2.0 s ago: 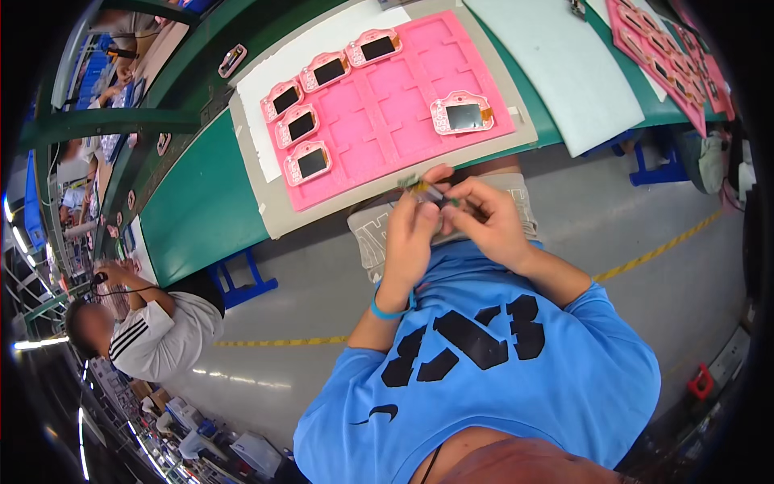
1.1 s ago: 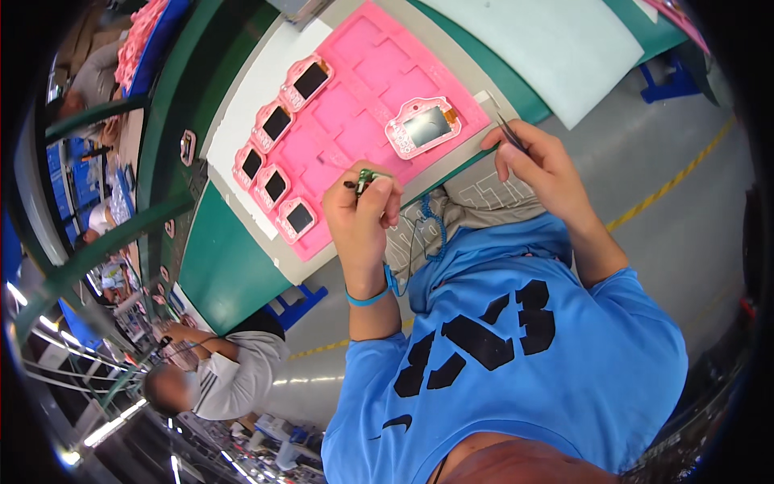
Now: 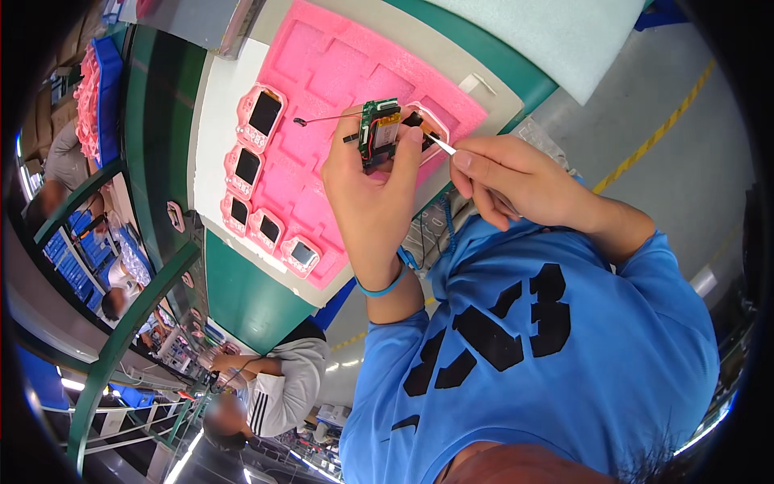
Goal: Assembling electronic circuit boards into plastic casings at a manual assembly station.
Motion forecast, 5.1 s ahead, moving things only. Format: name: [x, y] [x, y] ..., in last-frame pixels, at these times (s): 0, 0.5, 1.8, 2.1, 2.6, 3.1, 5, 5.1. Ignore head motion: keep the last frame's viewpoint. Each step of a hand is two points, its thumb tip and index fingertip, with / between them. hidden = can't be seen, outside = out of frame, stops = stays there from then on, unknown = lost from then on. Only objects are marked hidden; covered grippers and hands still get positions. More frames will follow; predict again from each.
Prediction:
metal tweezers: [450, 150] [454, 170] [461, 180] [466, 175] [435, 160] [433, 142] outside outside
green circuit board with battery: [380, 131] [393, 177] [396, 199] [391, 198] [366, 311] [313, 264] [157, 228] [157, 228]
pink casing with screen: [422, 128] [413, 147] [412, 163] [413, 157] [393, 210] [351, 207] [157, 228] [157, 228]
left hand: [417, 131]/[392, 110] [407, 182]/[402, 156] [419, 184]/[417, 167] [420, 165]/[422, 153] [398, 154]/[401, 110] [412, 175]/[371, 135] [238, 224]/[211, 209] [271, 241]/[245, 223]
right hand: [462, 161]/[470, 197] [462, 179]/[471, 211] [468, 194]/[477, 203] [467, 190]/[474, 197] [446, 160]/[407, 141] [447, 147]/[413, 126] outside outside

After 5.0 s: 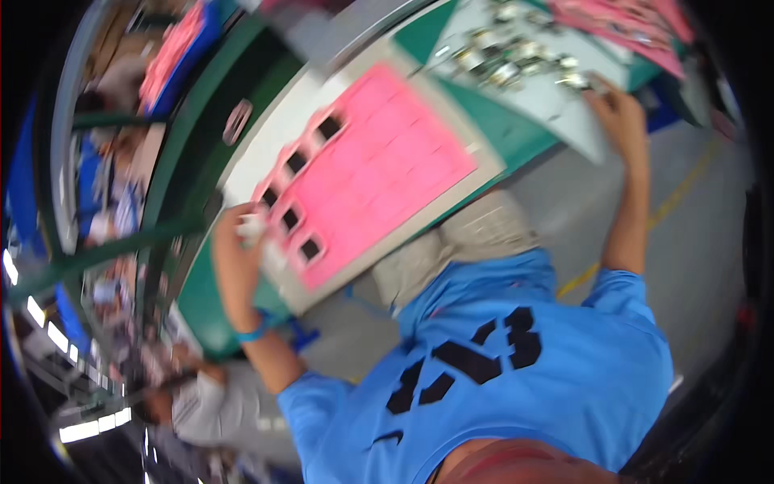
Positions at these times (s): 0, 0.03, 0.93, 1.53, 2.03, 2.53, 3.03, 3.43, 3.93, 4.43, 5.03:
metal tweezers: [601, 87] [600, 83] [584, 73] [611, 55] [619, 53] [626, 56] [626, 32] [633, 39] [651, 62] [640, 116] [505, 224]
green circuit board with battery: [574, 81] [574, 81] [558, 76] [588, 71] [598, 69] [601, 74] [612, 65] [617, 67] [629, 87] [624, 147] [465, 223]
tangled bunch of green circuit boards: [541, 57] [541, 57] [541, 57] [550, 64] [551, 67] [547, 72] [571, 71] [578, 80] [562, 70] stops
left hand: [260, 217]/[245, 196] [283, 241]/[268, 217] [466, 225]/[468, 215] [535, 82]/[532, 49] [537, 76]/[538, 59] [545, 81]/[540, 57] [583, 82]/[582, 46] [577, 66]/[576, 52] [564, 59]/[560, 51] [604, 131]/[600, 118] [469, 237]/[457, 208]
right hand: [576, 87]/[579, 67] [582, 88]/[585, 69] [578, 85]/[573, 84] [605, 67]/[591, 45] [614, 68]/[608, 47] [619, 73]/[616, 46] [627, 53]/[605, 13] [623, 54]/[613, 27] [650, 79]/[642, 44] [636, 133]/[628, 102] [482, 252]/[487, 234]

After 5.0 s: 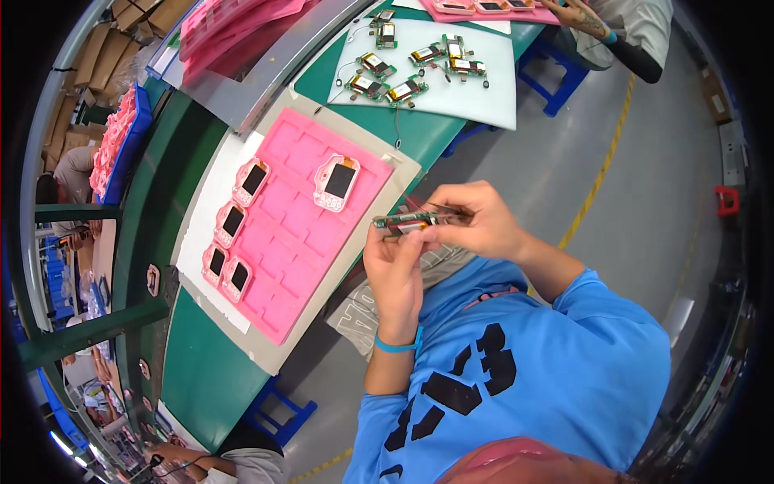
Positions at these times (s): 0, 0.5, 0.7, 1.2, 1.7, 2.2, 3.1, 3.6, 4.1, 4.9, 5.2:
metal tweezers: [445, 211] [410, 260] [403, 262] [425, 185] [380, 167] [367, 175] [361, 180] [367, 195] [380, 209] [386, 212] [393, 195]
green circuit board with battery: [406, 223] [387, 272] [379, 278] [319, 215] [321, 176] [317, 181] [316, 187] [319, 210] [343, 221] [341, 215] [350, 198]
pink casing with screen: [336, 181] [336, 181] [336, 181] [336, 181] [346, 179] [345, 179] [347, 182] [346, 197] [353, 199] [356, 196] [351, 189]
left hand: [415, 237]/[397, 214] [388, 272]/[398, 266] [366, 268]/[383, 271] [317, 204]/[327, 215] [341, 170]/[326, 170] [343, 176]/[323, 170] [344, 181]/[322, 174] [337, 210]/[327, 201] [347, 216]/[343, 204] [348, 205]/[345, 195] [336, 179]/[338, 167]
right hand: [431, 245]/[431, 227] [404, 275]/[404, 274] [401, 262]/[394, 264] [427, 197]/[416, 212] [391, 170]/[384, 189] [375, 179]/[381, 198] [368, 187]/[378, 209] [376, 199]/[382, 221] [389, 214]/[389, 223] [394, 216]/[389, 220] [390, 195]/[363, 179]

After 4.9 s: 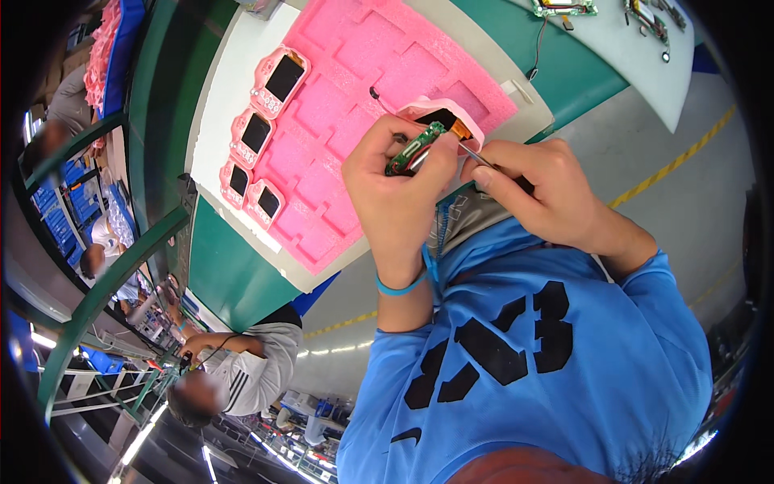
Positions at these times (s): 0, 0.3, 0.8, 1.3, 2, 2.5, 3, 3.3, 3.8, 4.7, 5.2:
metal tweezers: [481, 161] [505, 155] [439, 112] [532, 83] [522, 142] [500, 125] [479, 110] [467, 102] [479, 243] [510, 146] [514, 111]
green circuit board with battery: [415, 149] [432, 147] [417, 141] [380, 137] [165, 151] stops
pink casing with screen: [443, 126] [438, 131] [418, 132] [381, 132] [165, 151] stops
green circuit board with battery: [564, 6] [564, 6] [564, 6] [564, 6] [564, 6] [513, 90] [453, 184] [427, 229] [421, 241] [380, 222] [436, 92]
pink casing with screen: [282, 79] [282, 79] [282, 79] [282, 79] [282, 79] [281, 74] [286, 45] [452, 111] [442, 119] [442, 119] [463, 119]
left hand: [430, 140]/[426, 123] [420, 108]/[423, 79] [430, 153]/[381, 107] [385, 159]/[359, 146] [407, 7]/outside [556, 10]/outside [454, 195]/[445, 156] [435, 235]/[423, 205] [424, 236]/[396, 211] [402, 201]/[418, 209] [454, 101]/[439, 96]
right hand: [493, 174]/[483, 173] [499, 149]/[465, 116] [466, 127]/[439, 106] [488, 113]/[477, 89] [523, 160]/[516, 147] [293, 67]/[282, 49] [322, 35]/[298, 12] [486, 110]/[446, 64] [461, 256]/[460, 249] [516, 160]/[492, 177] [532, 123]/[521, 163]

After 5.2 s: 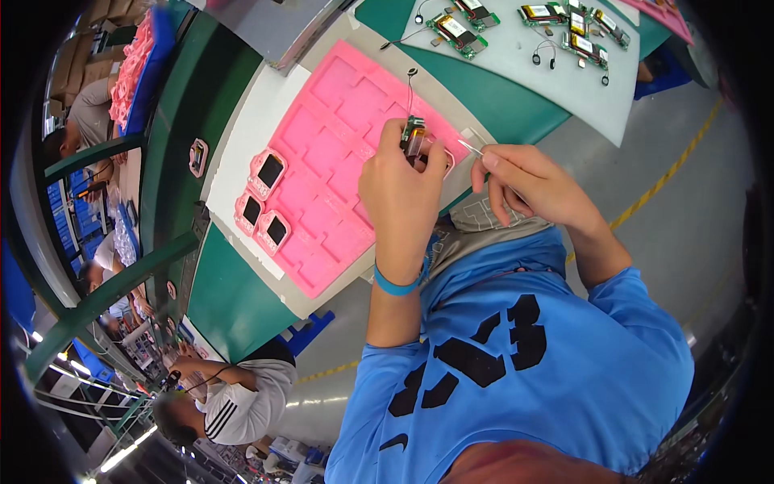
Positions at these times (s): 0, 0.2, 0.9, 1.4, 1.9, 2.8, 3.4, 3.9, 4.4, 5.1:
metal tweezers: [474, 149] [455, 167] [454, 181] [457, 192] [456, 208] [489, 179] [431, 147] [436, 159] [427, 140] [427, 150]
green circuit board with battery: [414, 138] [400, 152] [399, 167] [390, 194] [416, 214] [413, 171] [415, 164] [417, 174] [414, 165] [222, 106]
pink casing with screen: [438, 160] [429, 169] [434, 170] [429, 180] [434, 192] [420, 166] [420, 159] [419, 166] [416, 161] [222, 106]
left hand: [428, 144]/[417, 142] [426, 153]/[416, 142] [431, 164]/[411, 148] [420, 190]/[408, 174] [434, 211]/[431, 198] [398, 145]/[416, 160] [386, 179]/[377, 151] [428, 191]/[390, 158] [426, 187]/[395, 163] [219, 123]/[216, 126]
right hand: [488, 156]/[482, 191] [471, 169]/[473, 206] [457, 187]/[466, 222] [461, 200]/[470, 232] [468, 220]/[472, 231] [487, 191]/[473, 177] [436, 166]/[414, 146] [448, 168]/[427, 154] [443, 162]/[423, 138] [438, 162]/[428, 151]

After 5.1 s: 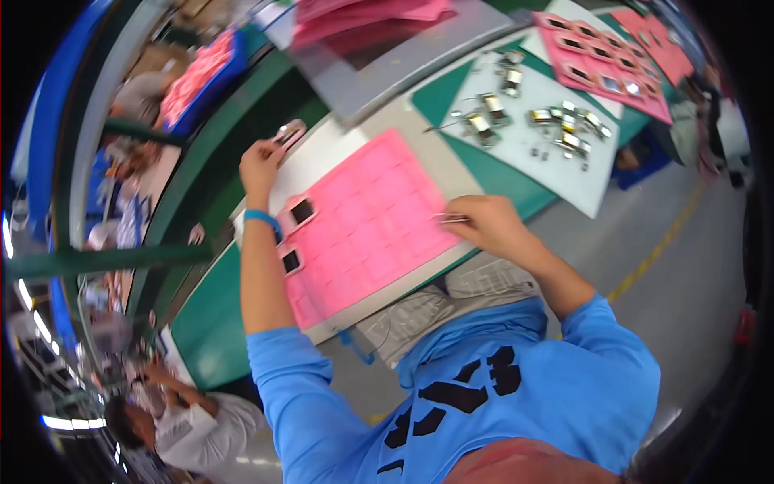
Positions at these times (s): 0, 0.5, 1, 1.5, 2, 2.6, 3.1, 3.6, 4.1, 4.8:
metal tweezers: [452, 218] [406, 231] [361, 244] [320, 257] [488, 239] [478, 256] [468, 272] [460, 268] [464, 274] [463, 276]
green circuit board with battery: [493, 109] [493, 109] [383, 253] [339, 339] [401, 279] [427, 255] [416, 254] [418, 254] [425, 277] [433, 271]
pink casing with screen: [289, 260] [289, 260] [289, 260] [307, 267] [446, 243] [450, 252] [447, 249] [447, 250] [442, 256] [445, 260]
left hand: [280, 149]/[276, 150] [441, 289]/[446, 272] [365, 254]/[384, 234] [327, 327]/[338, 325] [409, 275]/[417, 277] [452, 255]/[440, 241] [444, 256]/[433, 241] [444, 255]/[433, 240] [444, 282]/[441, 272] [440, 274]/[448, 268]
right hand: [459, 229]/[453, 219] [502, 153]/[507, 134] [432, 273]/[425, 243] [338, 254]/[332, 248] [476, 256]/[469, 223] [467, 265]/[460, 242] [470, 284]/[460, 296] [463, 277]/[452, 291] [466, 284]/[460, 295] [468, 287]/[463, 290]

